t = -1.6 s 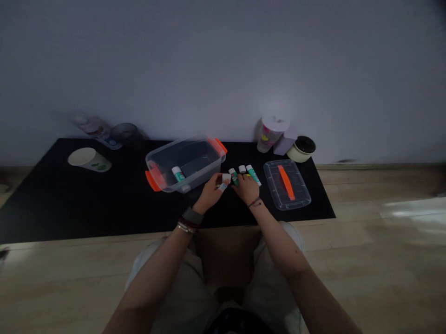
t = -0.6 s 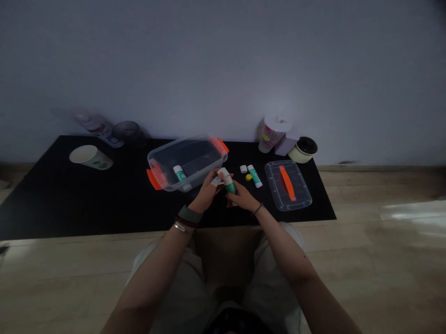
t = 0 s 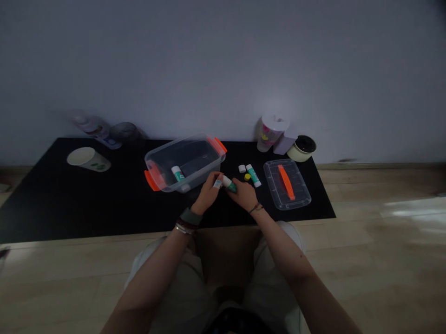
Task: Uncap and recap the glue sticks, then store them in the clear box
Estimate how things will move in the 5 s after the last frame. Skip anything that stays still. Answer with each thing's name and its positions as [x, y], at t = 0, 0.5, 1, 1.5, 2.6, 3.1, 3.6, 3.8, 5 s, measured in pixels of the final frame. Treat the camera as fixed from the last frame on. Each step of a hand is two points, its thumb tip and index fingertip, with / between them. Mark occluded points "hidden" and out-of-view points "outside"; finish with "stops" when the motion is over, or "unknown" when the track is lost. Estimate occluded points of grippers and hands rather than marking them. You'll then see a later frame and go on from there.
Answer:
small white cap: [225, 180] [228, 184] [229, 186] [225, 185] [234, 181] [231, 182] [230, 182] [230, 181] hidden
left hand: [223, 177]/[224, 178] [227, 186]/[226, 182] [228, 189]/[228, 183] [222, 172]/[228, 173] [234, 179]/[231, 176] [237, 181]/[236, 179] [233, 182]/[236, 178] [236, 182]/[235, 175] unknown
right hand: [227, 190]/[231, 185] [232, 192]/[236, 189] [232, 190]/[235, 190] [226, 193]/[230, 190] [229, 187]/[233, 187] [224, 192]/[229, 193] [221, 198]/[228, 200] [220, 194]/[228, 200] [225, 180]/[224, 183]

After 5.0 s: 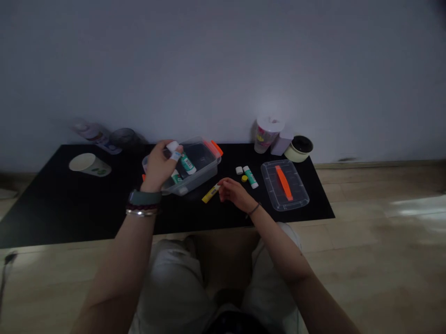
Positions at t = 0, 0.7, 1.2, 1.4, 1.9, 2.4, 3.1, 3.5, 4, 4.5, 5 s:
green and white glue stick: [251, 177] [251, 177] [251, 177] [251, 177] [249, 175] [237, 166] [217, 176] [217, 176] [223, 185] [225, 188] [225, 188]
small white cap: [239, 171] [239, 171] [239, 171] [239, 171] [239, 171] [239, 171] [225, 191] [232, 174] [231, 176] [231, 183] [231, 185]
right hand: [220, 182]/[219, 185] [219, 184]/[218, 187] [219, 185]/[219, 186] [226, 178]/[228, 181] [251, 182]/[255, 179] [237, 175]/[238, 175] [227, 196]/[227, 191] [230, 182]/[235, 174] [231, 178]/[231, 172] [232, 176]/[235, 180] [232, 176]/[233, 183]

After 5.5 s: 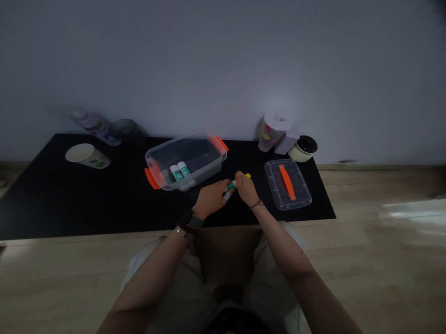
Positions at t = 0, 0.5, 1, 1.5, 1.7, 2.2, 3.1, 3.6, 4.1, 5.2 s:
green and white glue stick: [230, 187] [230, 184] [233, 185] [230, 185] [231, 184] [210, 164] [201, 160] hidden hidden [191, 167]
small white cap: [234, 184] [238, 182] [238, 182] [236, 181] [237, 181] [214, 153] [203, 157] hidden hidden [189, 161]
left hand: [231, 190]/[231, 185] [233, 187]/[234, 184] [233, 189]/[232, 182] [232, 188]/[231, 183] [232, 189]/[231, 182] [214, 164]/[211, 160] [204, 166]/[201, 157] [201, 170]/[194, 163] [201, 166]/[196, 161] [216, 192]/[214, 188]
right hand: [236, 174]/[237, 182] [235, 175]/[238, 181] [236, 174]/[241, 181] [234, 175]/[239, 181] [235, 174]/[240, 181] [241, 173]/[243, 169] [242, 174]/[241, 172] [240, 176]/[239, 174] [240, 177]/[238, 175] [246, 178]/[245, 171]

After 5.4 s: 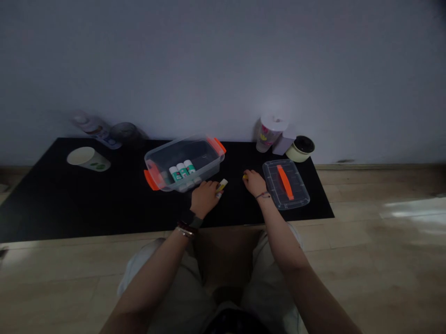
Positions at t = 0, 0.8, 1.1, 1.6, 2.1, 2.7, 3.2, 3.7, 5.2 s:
yellow glue stick: [220, 186] [224, 184] [226, 184] [226, 190] [225, 190] [225, 189] [226, 188] [226, 189] [206, 162]
small yellow cap: [245, 177] [233, 175] [232, 181] [230, 187] [229, 187] [229, 187] [229, 186] [229, 186] [204, 158]
left hand: [220, 191]/[218, 187] [224, 188]/[224, 182] [223, 187]/[227, 185] [228, 192]/[230, 189] [227, 191]/[228, 189] [227, 192]/[227, 192] [227, 192]/[227, 190] [227, 192]/[228, 189] [207, 160]/[203, 156]
right hand: [245, 179]/[243, 175] [231, 172]/[233, 177] [229, 173]/[235, 183] [229, 179]/[230, 191] [229, 180]/[227, 189] [229, 178]/[228, 192] [229, 178]/[230, 186] [228, 178]/[230, 185] [226, 176]/[230, 175]

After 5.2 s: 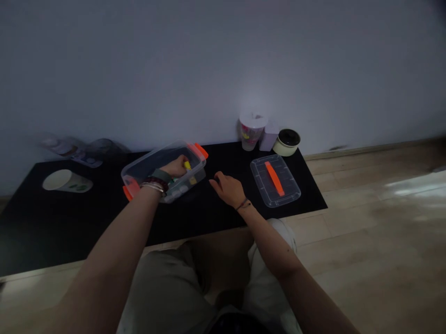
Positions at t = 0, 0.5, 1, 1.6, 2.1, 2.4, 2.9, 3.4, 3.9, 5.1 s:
clear plastic box with orange latches: [165, 173] [165, 173] [165, 173] [165, 173] [168, 173] [170, 174] [189, 176] [202, 182] [206, 183] [206, 183]
green and white glue stick: [166, 181] [166, 181] [166, 181] [166, 181] [168, 181] [169, 181] [188, 182] [196, 190] stops
green and white glue stick: [174, 177] [174, 177] [174, 177] [174, 177] [175, 177] [177, 177] [195, 179] [204, 189] stops
green and white glue stick: [157, 186] [157, 186] [157, 186] [157, 186] [159, 185] [160, 185] [179, 186] [187, 192] stops
yellow glue stick: [189, 169] [185, 175] [189, 173] [189, 173] [188, 173] [187, 174] [206, 177] [210, 188] [219, 188] [226, 188]
small yellow cap: [187, 164] [182, 168] [186, 167] [186, 167] [185, 168] [184, 168] [204, 172] [209, 182] [218, 181] [225, 182]
small white cap: [171, 171] [171, 171] [171, 171] [171, 171] [173, 171] [174, 171] [193, 173] [203, 179] stops
small white cap: [161, 176] [161, 176] [161, 176] [161, 176] [163, 176] [164, 176] [184, 176] [194, 181] stops
left hand: [191, 166]/[187, 163] [183, 170]/[181, 171] [165, 164]/[155, 156] [141, 184]/[123, 180] unknown
right hand: [209, 181]/[215, 179] [208, 183]/[214, 183] [208, 184]/[214, 184] [210, 187]/[216, 187] [211, 188]/[217, 188] [215, 185]/[220, 186] [236, 173]/[240, 174] [254, 174]/[261, 168] [256, 174]/[258, 169] [269, 176]/[275, 171]

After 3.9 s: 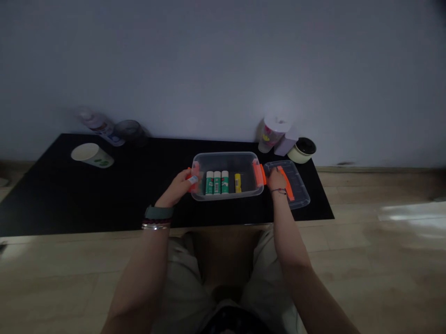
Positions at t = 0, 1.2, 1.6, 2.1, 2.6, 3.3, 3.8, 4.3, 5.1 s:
clear lid with orange handle: [287, 185] [287, 186] [283, 165] [230, 174] stops
left hand: [202, 178]/[201, 175] [202, 177]/[201, 176] [203, 176]/[200, 176] [198, 163]/[203, 172] [201, 171]/[202, 175] [202, 169]/[201, 175] [203, 170]/[202, 176] [201, 171]/[192, 161] [206, 174]/[198, 157]
right hand: [269, 176]/[271, 172] [281, 180]/[287, 176] [284, 166]/[286, 155] [231, 175]/[224, 168] [224, 171]/[231, 155] [222, 175]/[230, 156] [223, 178]/[230, 157] [227, 170]/[231, 157] [228, 170]/[231, 157]

